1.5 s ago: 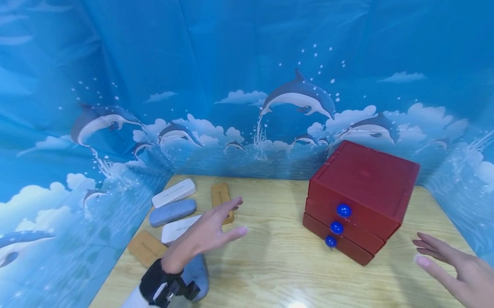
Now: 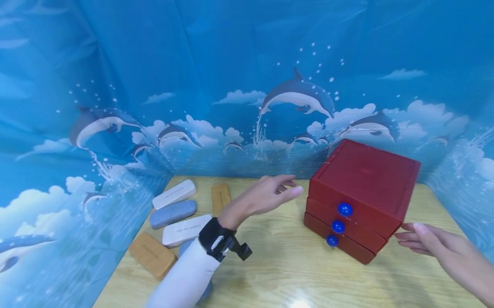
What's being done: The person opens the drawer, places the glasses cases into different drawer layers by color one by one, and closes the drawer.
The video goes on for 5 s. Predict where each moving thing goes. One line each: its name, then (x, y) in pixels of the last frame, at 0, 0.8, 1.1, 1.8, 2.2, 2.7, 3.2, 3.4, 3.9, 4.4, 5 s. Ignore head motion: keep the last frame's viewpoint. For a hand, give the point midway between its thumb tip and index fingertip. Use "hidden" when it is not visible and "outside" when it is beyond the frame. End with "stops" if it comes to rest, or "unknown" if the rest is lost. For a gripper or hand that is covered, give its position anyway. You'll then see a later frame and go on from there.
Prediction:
red three-drawer cabinet: (361, 193) (361, 193) (361, 193) (362, 194) (362, 194) (354, 193) (348, 193) (345, 192) (336, 191) (327, 190) (318, 188)
red drawer with blue knob: (350, 208) (350, 208) (350, 208) (351, 209) (351, 210) (347, 212) (343, 213) (340, 213) (332, 211) (324, 210) (316, 208)
left hand: (297, 184) (317, 180) (316, 184) (315, 181) (314, 181) (310, 187) (306, 190) (306, 191) (301, 190) (293, 191) (284, 192)
right hand: (405, 225) (401, 216) (400, 213) (394, 211) (391, 213) (387, 210) (378, 208) (375, 206) (366, 202) (359, 194) (347, 189)

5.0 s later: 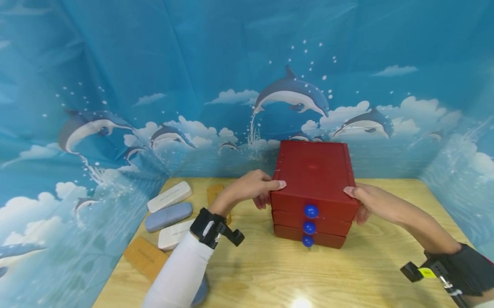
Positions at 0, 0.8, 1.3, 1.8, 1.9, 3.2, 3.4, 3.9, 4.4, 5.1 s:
red three-drawer cabinet: (313, 187) (301, 186) (296, 184) (292, 183) (291, 183) stops
red drawer with blue knob: (312, 207) (301, 205) (296, 202) (292, 200) stops
left hand: (279, 192) (267, 192) (262, 192) (259, 190) (259, 190) (254, 185) (251, 185) (253, 196) (284, 209) (292, 204)
right hand: (342, 188) (330, 183) (323, 185) (317, 180) stops

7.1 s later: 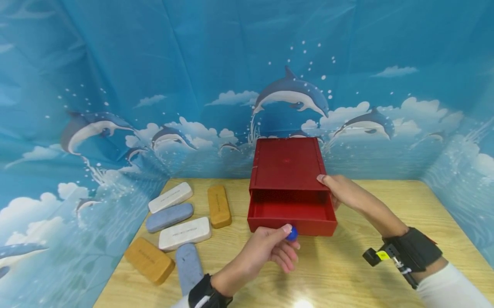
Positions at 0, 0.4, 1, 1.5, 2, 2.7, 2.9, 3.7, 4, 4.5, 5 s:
red drawer with blue knob: (292, 213) (292, 216) (292, 223) (293, 227) (294, 230) stops
left hand: (294, 238) (294, 245) (293, 259) (294, 268) (295, 275) (294, 277) (294, 277) (273, 304) (260, 296) (244, 281) (224, 266)

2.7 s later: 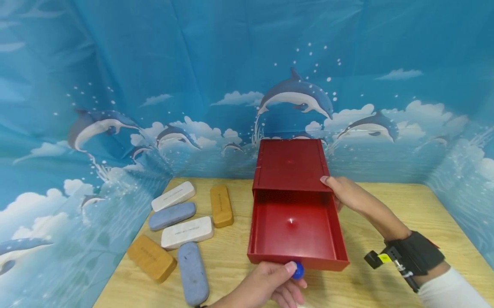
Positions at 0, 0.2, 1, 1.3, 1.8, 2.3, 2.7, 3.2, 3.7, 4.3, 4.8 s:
blue glasses case: (193, 273) (193, 273) (193, 273) (193, 273) (193, 273) (193, 273) (193, 273) (194, 271) (193, 272) (194, 266) (196, 259)
left hand: (297, 277) (297, 277) (275, 304) (262, 296) (246, 280) (227, 265) (208, 255) (200, 255) (201, 256) (202, 258) (206, 250)

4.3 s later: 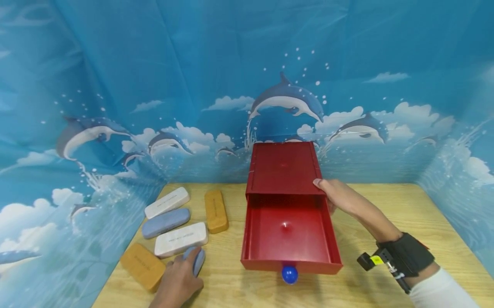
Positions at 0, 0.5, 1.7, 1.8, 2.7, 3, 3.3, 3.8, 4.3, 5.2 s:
blue glasses case: (187, 273) (188, 267) (192, 235) (193, 230) (229, 200) (249, 197) (263, 198) (282, 205) (287, 215) (287, 211)
left hand: (196, 265) (200, 256) (219, 226) (221, 222) (259, 201) (279, 201) (295, 204) (310, 212) (318, 224) (313, 212)

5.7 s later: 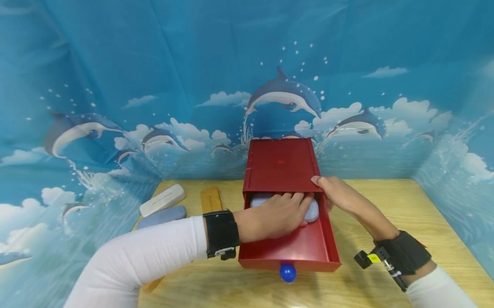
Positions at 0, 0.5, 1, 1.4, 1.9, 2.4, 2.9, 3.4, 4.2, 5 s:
left hand: (310, 209) (311, 211) (312, 221) (289, 199) (256, 178) (229, 176) (208, 179) (192, 189) (178, 203) (176, 212)

